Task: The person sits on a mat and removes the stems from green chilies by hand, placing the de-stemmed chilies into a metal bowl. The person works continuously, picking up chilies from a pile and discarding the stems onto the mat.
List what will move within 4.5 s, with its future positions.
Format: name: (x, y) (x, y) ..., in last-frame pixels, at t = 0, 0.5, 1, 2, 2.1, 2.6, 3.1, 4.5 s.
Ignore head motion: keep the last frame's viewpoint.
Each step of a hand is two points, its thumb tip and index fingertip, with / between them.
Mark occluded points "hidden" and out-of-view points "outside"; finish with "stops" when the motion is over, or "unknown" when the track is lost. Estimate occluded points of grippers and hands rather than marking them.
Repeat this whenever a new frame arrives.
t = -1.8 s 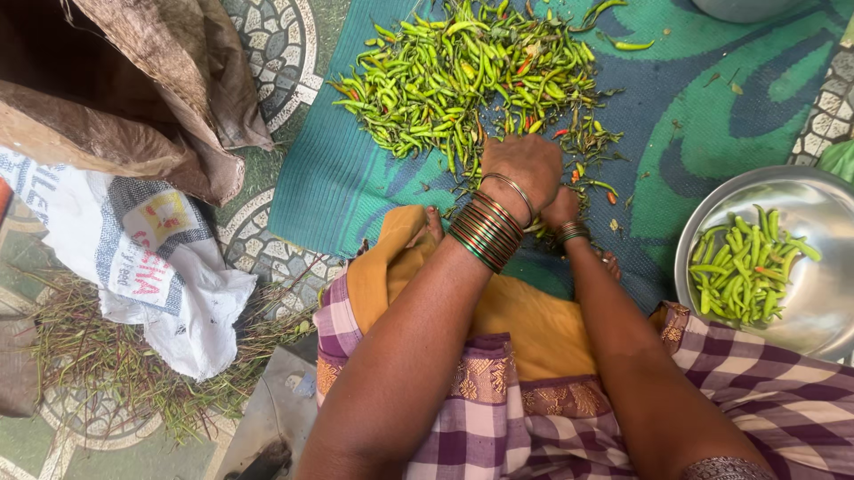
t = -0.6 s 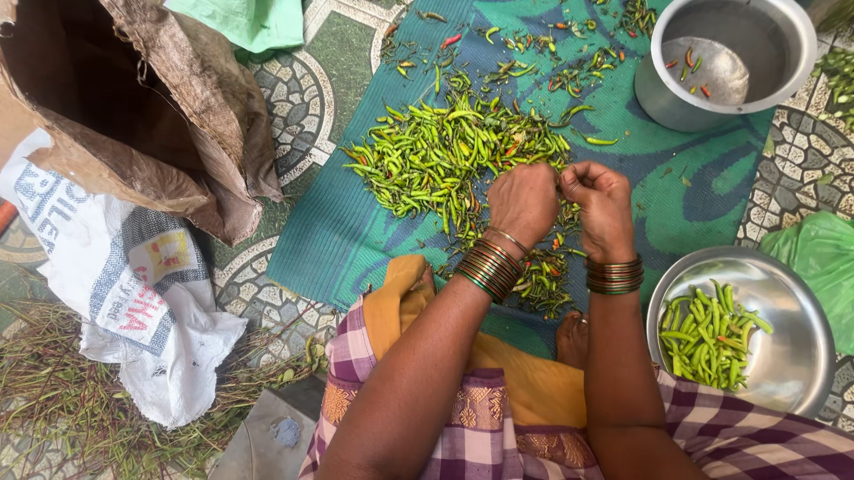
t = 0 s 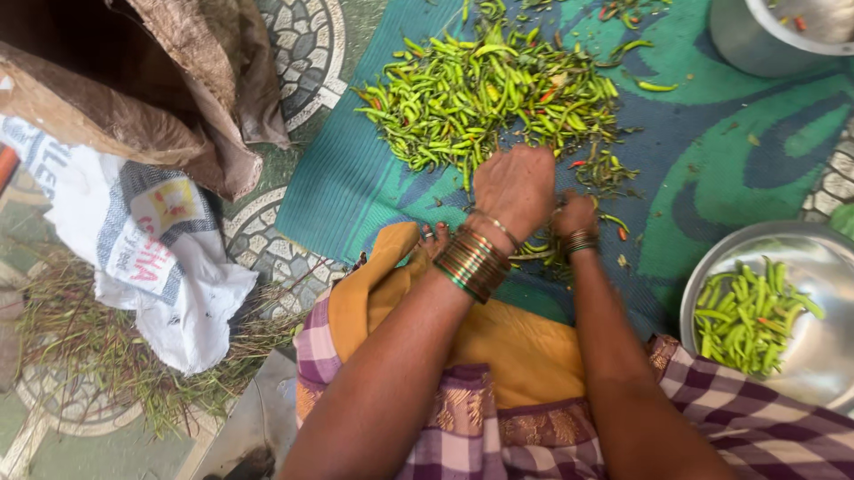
handful of green chilies: hidden hidden (539, 156) (549, 164) (551, 164) (558, 173) hidden hidden
plump red chili: hidden hidden hidden hidden hidden hidden (594, 210) (710, 216)
left hand: (540, 180)/(537, 180) (493, 180)/(492, 179) (532, 161)/(525, 164) (544, 176)/(539, 163) (555, 174)/(533, 171) (558, 184)/(544, 182) (561, 196)/(544, 191) (565, 197)/(552, 187)
right hand: (556, 207)/(563, 192) (520, 189)/(522, 190) (553, 142)/(558, 140) (546, 233)/(571, 235) (547, 234)/(566, 236) (614, 215)/(632, 214) (598, 209)/(607, 205) (549, 197)/(546, 203)

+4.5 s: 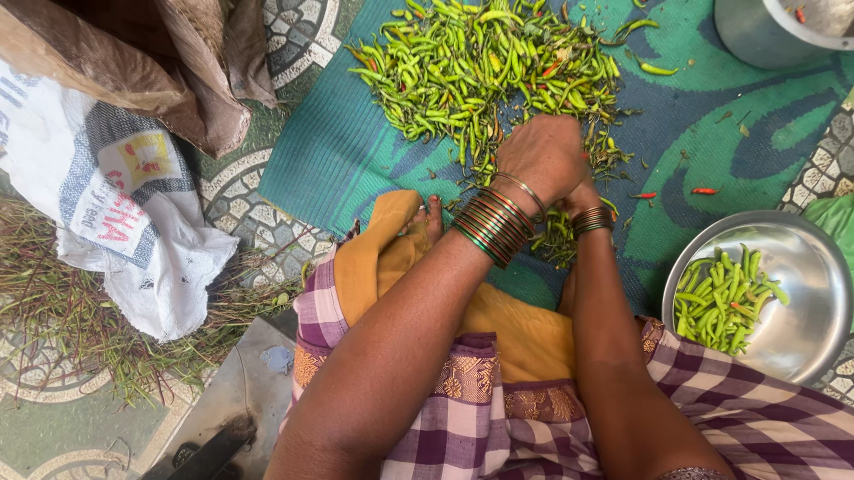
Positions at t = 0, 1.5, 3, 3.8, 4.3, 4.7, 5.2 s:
handful of green chilies: hidden (514, 128) hidden (537, 125) (542, 126) (545, 127) (550, 128)
left hand: (574, 162)/(561, 153) (520, 142)/(507, 142) (528, 151)/(520, 153) (547, 136)/(524, 131) (538, 135)/(529, 131) (554, 156)/(536, 145) (551, 142)/(528, 133)
right hand: (548, 172)/(545, 178) (493, 181)/(502, 167) (541, 141)/(540, 148) (519, 144)/(520, 144) (541, 119)/(538, 121) (556, 132)/(549, 134) (520, 209)/(542, 209)

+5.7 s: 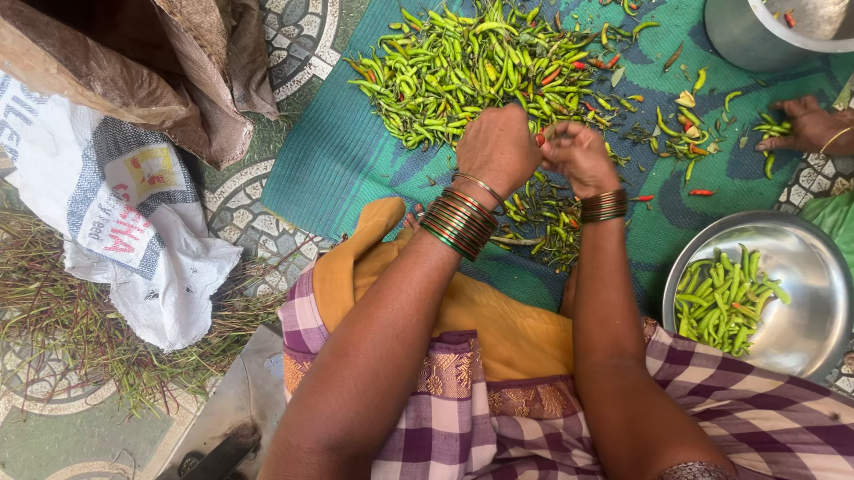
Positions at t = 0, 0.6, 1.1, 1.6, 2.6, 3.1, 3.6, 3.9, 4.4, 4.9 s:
handful of green chilies: (543, 132) (545, 136) (543, 135) (541, 134) (546, 131) (543, 130) (548, 136) (557, 133) (580, 140) (604, 147)
left hand: (539, 147)/(516, 139) (524, 142)/(525, 144) (522, 158)/(512, 132) (524, 167)/(510, 136) (533, 141)/(531, 131) (564, 143)/(536, 133) (567, 164)/(538, 142) (558, 152)/(540, 141) (566, 151)/(561, 144) (586, 163)/(590, 138)
right hand: (546, 144)/(548, 137) (554, 142)/(557, 145) (515, 217)/(519, 206) (532, 196)/(540, 185) (548, 128)/(546, 128) (580, 185)/(591, 158) (557, 193)/(560, 187) (559, 146)/(563, 133) (582, 145)/(580, 134) (586, 177)/(598, 166)

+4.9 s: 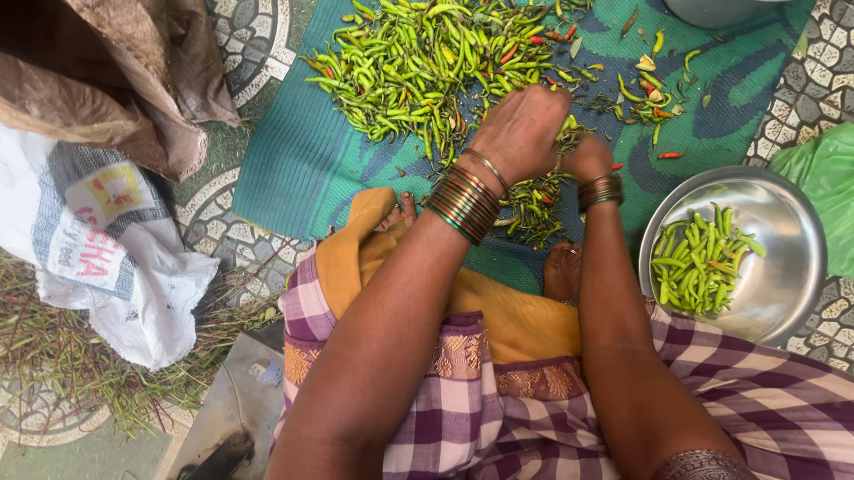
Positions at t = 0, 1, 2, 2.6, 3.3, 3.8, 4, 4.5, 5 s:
handful of green chilies: (567, 123) (553, 120) (530, 86) (535, 115) hidden hidden hidden hidden (529, 80)
left hand: (552, 140)/(553, 115) (550, 133)/(537, 123) (549, 99)/(524, 94) (531, 132)/(539, 111) (528, 142)/(513, 125) (501, 114)/(484, 109) (512, 103)/(481, 107) (538, 82)/(503, 112) (559, 91)/(520, 111)
right hand: (554, 159)/(565, 148) (551, 146)/(544, 136) (532, 185)/(532, 171) (544, 189)/(540, 188) (529, 151)/(532, 147) (503, 100)/(507, 97) (515, 95)/(519, 89) (561, 181)/(568, 176) (527, 197)/(539, 190)

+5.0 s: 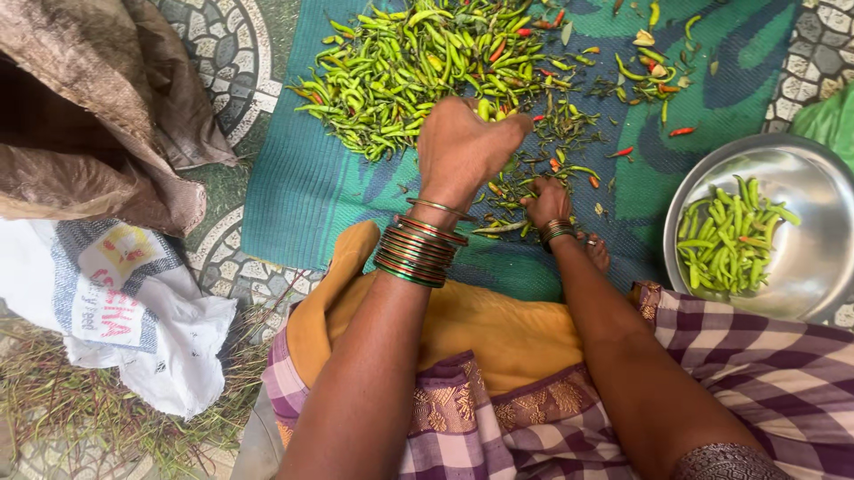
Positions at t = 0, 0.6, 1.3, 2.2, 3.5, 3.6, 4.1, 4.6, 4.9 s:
handful of green chilies: (488, 111) (503, 127) hidden (501, 134) (522, 141) (521, 143) (504, 139) stops
left hand: (522, 120)/(486, 142) (518, 146)/(488, 137) (497, 175)/(477, 156) (497, 152)/(491, 139) (532, 156)/(510, 147) (528, 161)/(499, 158) (497, 149)/(485, 138) (484, 161)/(483, 151) (485, 159)/(484, 153)
right hand: (524, 200)/(535, 191) (540, 116)/(542, 109) (511, 175)/(516, 164) (515, 119)/(512, 115) (506, 211)/(512, 204) (508, 209)/(511, 206) (516, 159)/(516, 154) (518, 132)/(519, 127) (516, 139)/(527, 139)

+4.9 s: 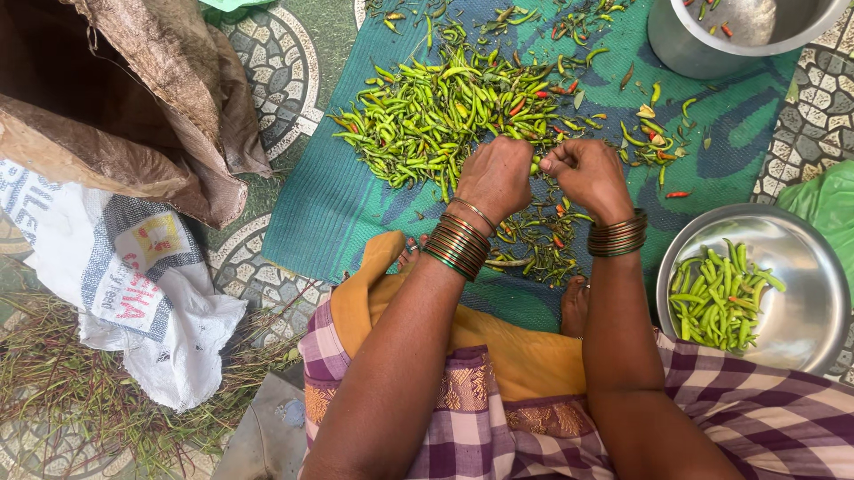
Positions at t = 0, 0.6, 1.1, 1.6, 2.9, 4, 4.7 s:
handful of green chilies: (535, 164) (534, 171) (542, 167) (545, 152) (541, 160) (528, 161) (541, 126)
left hand: (516, 174)/(517, 169) (511, 188)/(513, 176) (532, 182)/(528, 171) (546, 169)/(533, 156) (526, 186)/(520, 171) (519, 174)/(509, 172) (559, 140)/(535, 112)
right hand: (544, 163)/(553, 165) (560, 177)/(584, 173) (555, 162)/(554, 170) (527, 249)/(527, 225) (526, 214)/(519, 205) (533, 159)/(539, 164) (567, 225)/(585, 196)

